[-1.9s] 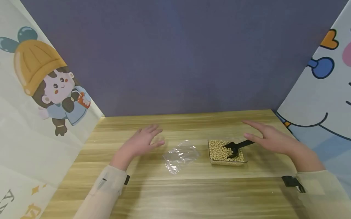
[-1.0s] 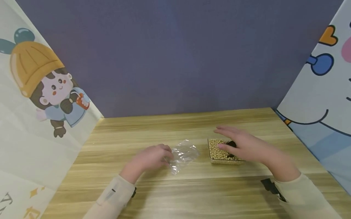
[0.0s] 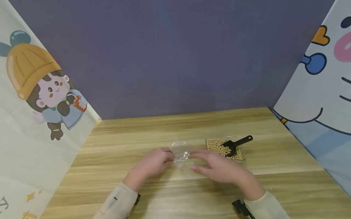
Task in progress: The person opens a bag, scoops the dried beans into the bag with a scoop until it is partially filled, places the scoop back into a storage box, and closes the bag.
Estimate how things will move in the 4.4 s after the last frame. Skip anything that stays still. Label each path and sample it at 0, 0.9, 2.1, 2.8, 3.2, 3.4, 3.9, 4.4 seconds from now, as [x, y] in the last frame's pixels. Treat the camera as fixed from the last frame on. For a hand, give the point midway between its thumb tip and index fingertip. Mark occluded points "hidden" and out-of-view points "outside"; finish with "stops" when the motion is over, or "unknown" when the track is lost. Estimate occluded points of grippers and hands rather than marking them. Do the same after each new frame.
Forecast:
small clear plastic bag: [182, 155] [184, 152] [190, 154] [191, 149] [192, 149] [192, 148] stops
left hand: [175, 165] [184, 146] [191, 151] [190, 149] [190, 148] [189, 148] [195, 147] [196, 149]
right hand: [190, 163] [187, 151] [191, 155] [194, 148] stops

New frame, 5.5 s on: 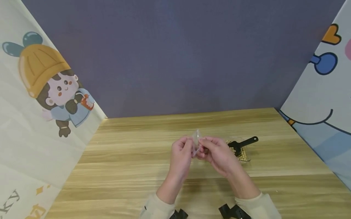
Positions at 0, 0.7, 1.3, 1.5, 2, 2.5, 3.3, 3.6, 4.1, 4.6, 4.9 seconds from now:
small clear plastic bag: [196, 144] [196, 144] [198, 147] [196, 149] [196, 151] [198, 152] [185, 143] [182, 140] [189, 146] stops
left hand: [195, 145] [185, 146] [193, 146] [190, 147] [202, 143] [209, 147] [194, 136] [190, 131] [195, 135] [202, 140] [201, 142]
right hand: [201, 145] [211, 144] [205, 140] [205, 142] [204, 141] [204, 143] [203, 149] [189, 173] [199, 175] [200, 181] [229, 156]

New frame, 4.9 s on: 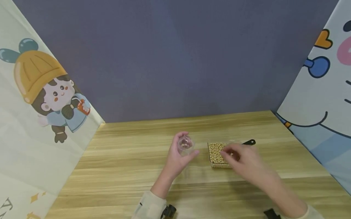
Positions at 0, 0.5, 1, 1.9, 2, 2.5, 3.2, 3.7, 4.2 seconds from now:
small clear plastic bag: [186, 148] [188, 148] [189, 148] [191, 148] [191, 147] [192, 148] [196, 148] stops
black plastic scoop: [248, 143] [238, 149] [239, 148] [243, 145] [243, 145] [240, 138] [221, 129] [216, 131] [216, 131]
left hand: [195, 143] [199, 143] [197, 144] [199, 141] [199, 141] [202, 142] [206, 142] stops
right hand: [223, 155] [256, 139] [253, 140] [262, 140] [261, 141] [260, 137] [241, 121] [234, 120] [234, 118]

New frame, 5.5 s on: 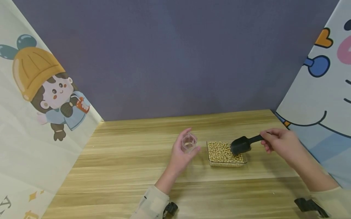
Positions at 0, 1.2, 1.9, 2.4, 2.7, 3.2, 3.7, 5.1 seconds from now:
small clear plastic bag: [189, 146] [189, 146] [190, 145] [189, 145] [190, 146] [191, 146] [192, 147] [198, 149]
black plastic scoop: [246, 143] [236, 151] [236, 153] [238, 151] [239, 146] [241, 138] [240, 131] [219, 134]
left hand: [198, 139] [198, 138] [199, 138] [198, 139] [199, 139] [200, 140] [201, 140] [210, 141]
right hand: [263, 133] [253, 148] [249, 157] [258, 154] [262, 151] [267, 143] [269, 136] [241, 131]

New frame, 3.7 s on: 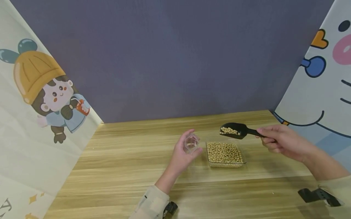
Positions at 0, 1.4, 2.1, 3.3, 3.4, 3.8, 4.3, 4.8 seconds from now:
black plastic scoop: [239, 131] [218, 134] [227, 128] [239, 150] [238, 150] [236, 152] [237, 153] [239, 148]
left hand: [201, 140] [209, 141] [201, 137] [196, 137] stops
right hand: [267, 136] [239, 130] [247, 126] [253, 148] [253, 148] [251, 153] [255, 153] [259, 151]

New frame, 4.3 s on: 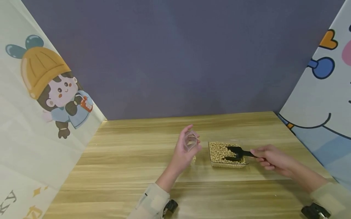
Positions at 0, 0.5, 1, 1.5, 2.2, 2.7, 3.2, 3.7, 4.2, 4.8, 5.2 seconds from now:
black plastic scoop: [239, 154] [241, 148] [241, 148] [237, 137] [222, 127] [217, 131] [217, 132] [217, 136] [221, 129] [246, 148] [250, 150]
left hand: [199, 136] [198, 136] [198, 137] [201, 138] [205, 138] [205, 138] [207, 139] [208, 141] [200, 135] [193, 131] [193, 131]
right hand: [258, 155] [263, 153] [262, 151] [262, 140] [249, 125] [239, 128] [236, 128] [235, 130] [241, 126] [263, 147] [261, 149]

